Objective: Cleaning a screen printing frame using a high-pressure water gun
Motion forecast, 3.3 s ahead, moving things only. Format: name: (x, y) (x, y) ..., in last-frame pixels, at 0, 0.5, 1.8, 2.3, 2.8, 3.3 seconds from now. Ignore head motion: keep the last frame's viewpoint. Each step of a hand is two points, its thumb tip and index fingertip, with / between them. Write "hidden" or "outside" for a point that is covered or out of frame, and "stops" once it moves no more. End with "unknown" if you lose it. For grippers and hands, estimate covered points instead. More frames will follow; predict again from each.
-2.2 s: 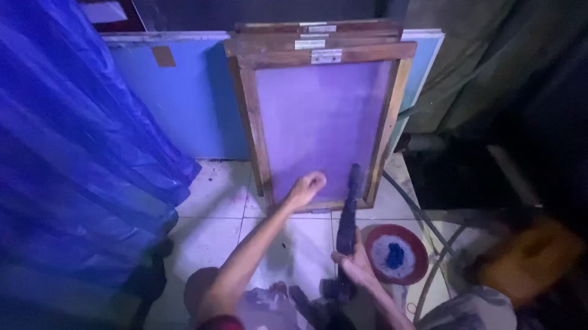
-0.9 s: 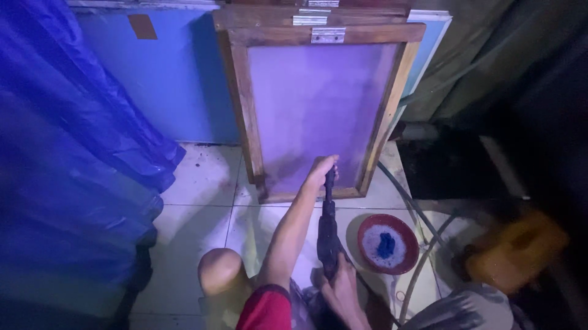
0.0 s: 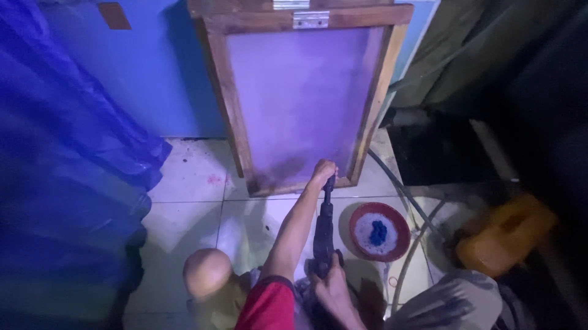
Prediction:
black pressure washer gun: (323, 237) (361, 241) (352, 245) stops
left hand: (333, 164)/(337, 169) (385, 180)/(387, 186) (379, 195)/(375, 200) (384, 194)/(381, 201) (380, 194)/(378, 201) (378, 194)/(378, 200)
right hand: (314, 274)/(320, 257) (346, 277)/(357, 256) (338, 282)/(348, 266) stops

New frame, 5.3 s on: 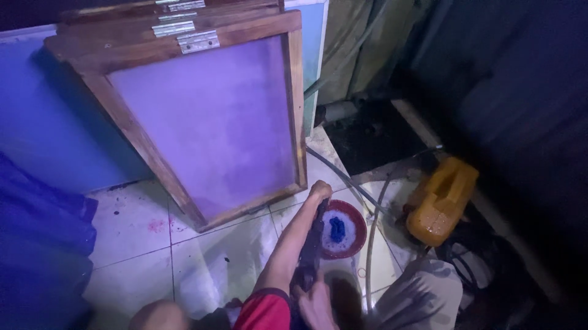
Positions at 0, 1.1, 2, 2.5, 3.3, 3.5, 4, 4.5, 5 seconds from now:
black pressure washer gun: (311, 248) (308, 249) (307, 251) (310, 251) (307, 234) (302, 221) (308, 220) (320, 240) (322, 246)
left hand: (329, 196)/(330, 198) (326, 193)/(327, 197) (327, 202)/(326, 202) (330, 194)/(332, 200) (302, 170)/(304, 173) (294, 150)/(297, 155) (309, 136)/(316, 146) (339, 175)/(339, 181) (339, 187)/(339, 194)

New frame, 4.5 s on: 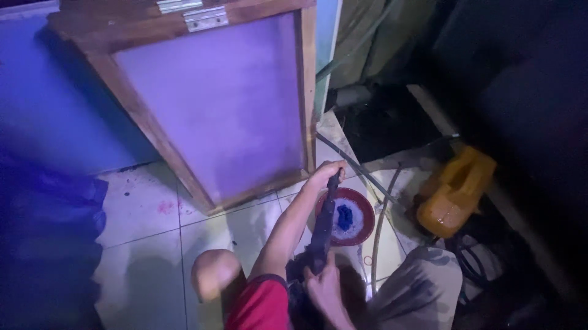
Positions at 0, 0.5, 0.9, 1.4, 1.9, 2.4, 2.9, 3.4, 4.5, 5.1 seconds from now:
black pressure washer gun: (322, 229) (324, 235) (323, 236) (323, 239) (320, 240) (321, 239) (320, 240) (315, 244) (314, 242) (310, 242)
left hand: (345, 162)/(345, 170) (344, 175)/(344, 183) (342, 175)/(341, 186) (339, 181)/(338, 190) (337, 183)/(336, 192) (341, 184)/(339, 193) (338, 182)/(340, 192) (338, 185)/(333, 189) (338, 195)/(334, 193) (336, 193)/(331, 191)
right hand: (310, 271)/(315, 255) (312, 276)/(318, 260) (312, 277)/(318, 260) (310, 277)/(316, 263) (309, 278)/(316, 264) (309, 277)/(316, 265) (306, 278)/(314, 264) (304, 281)/(312, 265) (300, 280)/(311, 262) (297, 278)/(309, 260)

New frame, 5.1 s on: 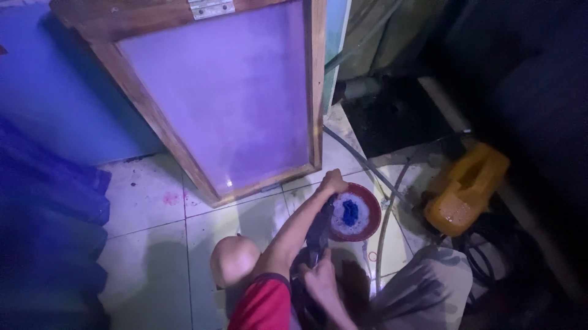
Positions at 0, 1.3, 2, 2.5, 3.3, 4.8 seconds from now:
black pressure washer gun: (318, 233) (303, 225) (298, 228) (302, 226) (295, 231) (301, 233)
left hand: (343, 186)/(339, 183) (321, 173)/(326, 175) (302, 158)/(309, 164) (306, 161)/(307, 168) (305, 178)/(307, 179) (311, 177)/(313, 179)
right hand: (306, 268)/(318, 250) (290, 264)/(301, 249) (289, 268)/(300, 248) (296, 268)/(299, 248) (288, 271)/(293, 258) (295, 277)/(298, 260)

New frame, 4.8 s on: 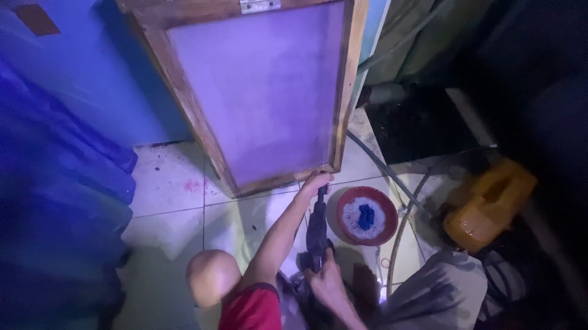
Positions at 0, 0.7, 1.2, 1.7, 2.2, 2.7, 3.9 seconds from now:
black pressure washer gun: (317, 231) (350, 202) (328, 219) (325, 223) (305, 220) (298, 229) (331, 201)
left hand: (331, 177)/(332, 179) (298, 121)/(299, 126) (309, 109)/(312, 113) (304, 117)/(309, 126) (305, 145)/(311, 153) (300, 157)/(304, 167) (319, 109)/(324, 119)
right hand: (310, 272)/(314, 256) (346, 256)/(345, 235) (324, 279)/(330, 253) (319, 280)/(321, 254) (297, 261)/(303, 247) (295, 272)/(299, 247) (329, 254)/(335, 229)

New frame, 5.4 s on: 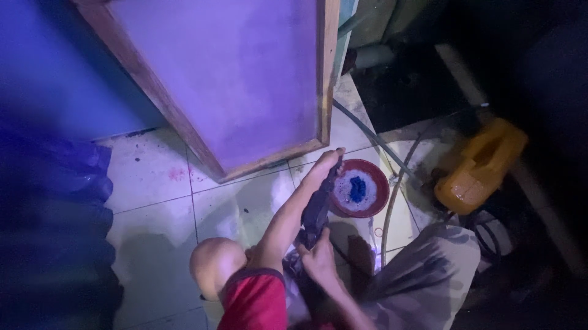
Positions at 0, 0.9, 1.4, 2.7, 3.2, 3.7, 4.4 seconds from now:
left hand: (341, 147)/(343, 160) (345, 154)/(346, 164) (341, 152)/(344, 154) (341, 146)/(344, 154) (340, 143)/(343, 148) stops
right hand: (302, 246)/(316, 232) (300, 242)/(314, 227) (296, 242)/(311, 223) stops

